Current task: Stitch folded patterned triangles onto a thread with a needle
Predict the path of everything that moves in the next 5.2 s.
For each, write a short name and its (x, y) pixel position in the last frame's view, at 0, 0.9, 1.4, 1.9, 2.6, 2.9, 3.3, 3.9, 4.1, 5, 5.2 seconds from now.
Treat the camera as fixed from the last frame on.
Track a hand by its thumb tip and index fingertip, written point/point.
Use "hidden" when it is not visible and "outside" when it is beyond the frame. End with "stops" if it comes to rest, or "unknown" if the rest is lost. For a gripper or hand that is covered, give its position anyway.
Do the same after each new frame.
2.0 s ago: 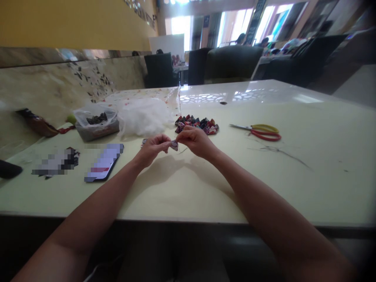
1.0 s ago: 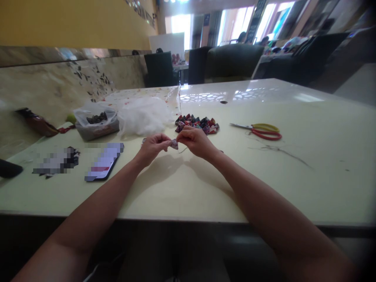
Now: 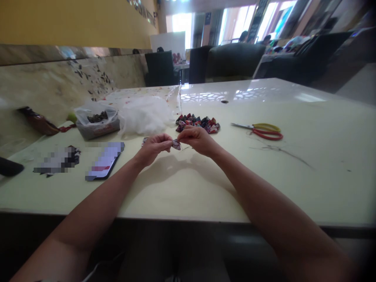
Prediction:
small patterned fabric triangle: (176, 144) (176, 143) (177, 147) (167, 140) (154, 131) (158, 131) (174, 140) (174, 140) (176, 136) (169, 138) (170, 139)
needle with dark thread: (184, 148) (183, 149) hidden hidden hidden hidden (184, 152) (183, 152) (181, 158) stops
left hand: (176, 143)/(172, 144) (175, 142)/(171, 143) (179, 145)/(173, 147) (173, 144)/(170, 147) (152, 130)/(149, 132) (156, 131)/(153, 133) (172, 138)/(166, 140) (171, 133)/(172, 136) (174, 137)/(174, 129) (172, 134)/(171, 139) (170, 132)/(172, 139)
right hand: (178, 140)/(177, 143) (178, 140)/(180, 142) (176, 142)/(176, 146) (170, 144)/(168, 150) (222, 98)/(229, 103) (206, 112)/(210, 116) (177, 137)/(179, 139) (176, 136)/(181, 140) (177, 133)/(185, 137) (178, 135)/(182, 140) (179, 135)/(182, 140)

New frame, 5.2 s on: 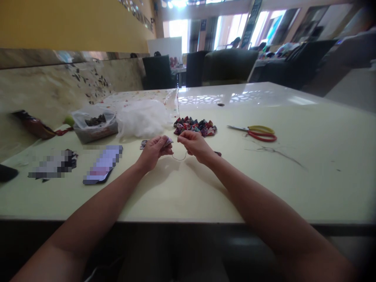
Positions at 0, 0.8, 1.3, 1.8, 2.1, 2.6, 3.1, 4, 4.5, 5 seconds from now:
small patterned fabric triangle: (168, 142) (173, 144) (173, 146) (176, 145) (176, 145) (173, 146) (161, 139) (168, 142) (168, 144) (166, 145)
left hand: (168, 135)/(170, 142) (178, 144)/(176, 147) (179, 146)/(175, 148) (182, 149)/(177, 146) (178, 145)/(177, 144) (172, 141)/(172, 140) (164, 140)/(165, 133) (173, 145)/(171, 136) (175, 145)/(174, 140) (173, 146)/(171, 145)
right hand: (177, 138)/(180, 142) (172, 142)/(176, 144) (173, 141)/(177, 144) (177, 136)/(182, 142) (175, 137)/(181, 143) (172, 138)/(178, 143) (188, 128)/(190, 130) (172, 143)/(175, 146) (177, 142)/(179, 146) (180, 139)/(181, 142)

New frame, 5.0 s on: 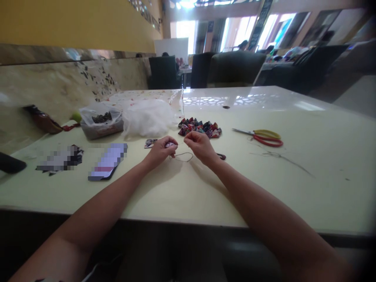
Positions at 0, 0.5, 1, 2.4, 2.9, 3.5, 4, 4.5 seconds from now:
small patterned fabric triangle: (170, 145) (168, 146) (167, 146) (167, 137) (171, 140) stops
red and yellow handled scissors: (259, 136) (259, 136) (256, 134) (201, 150) (202, 155) (201, 158) stops
left hand: (178, 147)/(176, 145) (178, 146)/(174, 145) (177, 146)/(174, 144) (173, 139)/(174, 129) (177, 143)/(180, 130) (178, 146)/(183, 132) stops
right hand: (184, 140)/(185, 143) (226, 125)/(222, 125) (256, 136)/(258, 128) (197, 158)/(195, 147) (194, 162)/(194, 151) (192, 163)/(193, 154) stops

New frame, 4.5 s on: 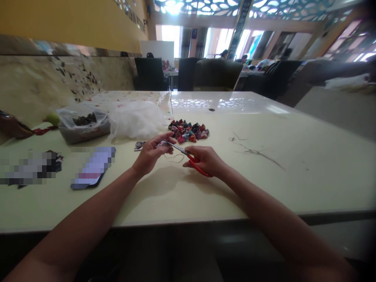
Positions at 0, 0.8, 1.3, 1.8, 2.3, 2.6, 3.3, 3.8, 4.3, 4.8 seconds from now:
small patterned fabric triangle: (164, 144) (173, 149) (177, 152) (182, 153) (187, 151) (186, 151) (185, 152) (184, 153) (181, 150) (171, 144)
red and yellow handled scissors: (190, 159) (198, 152) (197, 151) (200, 150) (199, 148) (199, 149) (199, 150) (198, 150) (193, 153) (197, 158)
left hand: (170, 147)/(174, 134) (180, 153)/(180, 142) (184, 156)/(185, 146) (187, 160)/(187, 142) (173, 144)/(173, 140) (179, 145)/(173, 146) (178, 144)/(174, 151) (181, 146)/(174, 151) (179, 147)/(175, 151) (170, 140)/(166, 146)
right hand: (182, 166)/(184, 157) (182, 156)/(185, 145) (182, 154)/(185, 144) (186, 153)/(190, 143) (188, 152)/(191, 143) (188, 153)/(191, 143) (188, 154)/(190, 144) (188, 155)/(190, 144) (187, 157)/(186, 147) (184, 164)/(183, 155)

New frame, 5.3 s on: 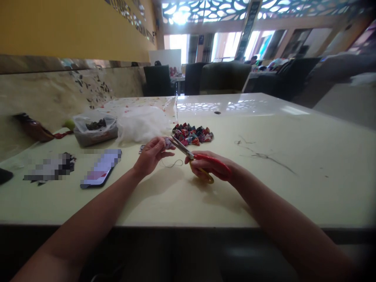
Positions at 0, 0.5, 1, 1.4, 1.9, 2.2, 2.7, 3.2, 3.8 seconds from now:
small patterned fabric triangle: (169, 144) (176, 151) (177, 152) (176, 148) (170, 149) (171, 150) (175, 152) (182, 156) (185, 153)
needle with dark thread: (175, 163) (171, 166) (170, 166) (174, 164) (175, 164) (176, 164) (178, 164) (176, 170) (174, 179)
red and yellow handled scissors: (199, 161) (196, 162) (196, 162) (197, 156) (220, 150) (223, 152) (228, 155) (233, 155) (233, 155)
left hand: (167, 140)/(164, 147) (176, 149)/(173, 156) (176, 150)/(174, 156) (174, 147)/(173, 152) (168, 145)/(168, 148) (168, 145)/(167, 149) (174, 147)/(169, 152) (182, 153)/(178, 157) (185, 160)/(184, 143)
right hand: (189, 164)/(188, 165) (189, 162)/(185, 166) (190, 156)/(189, 169) (196, 151)/(187, 159) (217, 153)/(219, 147) (222, 154)/(223, 148) (224, 151)/(225, 149) (183, 159)/(187, 163) (189, 155)/(192, 159)

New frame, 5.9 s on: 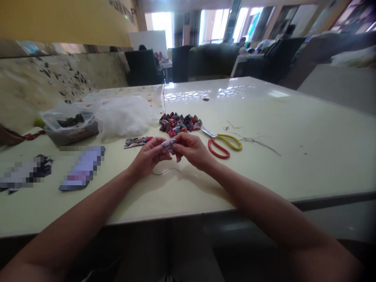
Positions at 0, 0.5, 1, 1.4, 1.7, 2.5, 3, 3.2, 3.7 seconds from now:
small patterned fabric triangle: (169, 145) (168, 145) (170, 144) (169, 146) (167, 147) (168, 146) (168, 145) (177, 137) (181, 137)
needle with dark thread: (161, 172) (163, 172) (162, 172) (162, 172) (162, 172) (162, 172) (163, 172) (158, 169) (158, 165)
left hand: (167, 146)/(167, 143) (167, 143)/(168, 139) (171, 149)/(171, 137) (171, 147)/(167, 144) (172, 148)/(166, 144) (172, 148)/(168, 140) (170, 145)/(167, 145) (164, 139)/(163, 136) (162, 139)/(161, 136)
right hand: (167, 146)/(175, 147) (168, 143)/(174, 146) (171, 144)/(175, 147) (168, 146)/(173, 148) (166, 148)/(173, 146) (168, 146)/(175, 150) (170, 148)/(174, 152) (179, 137)/(184, 142) (196, 130)/(193, 132)

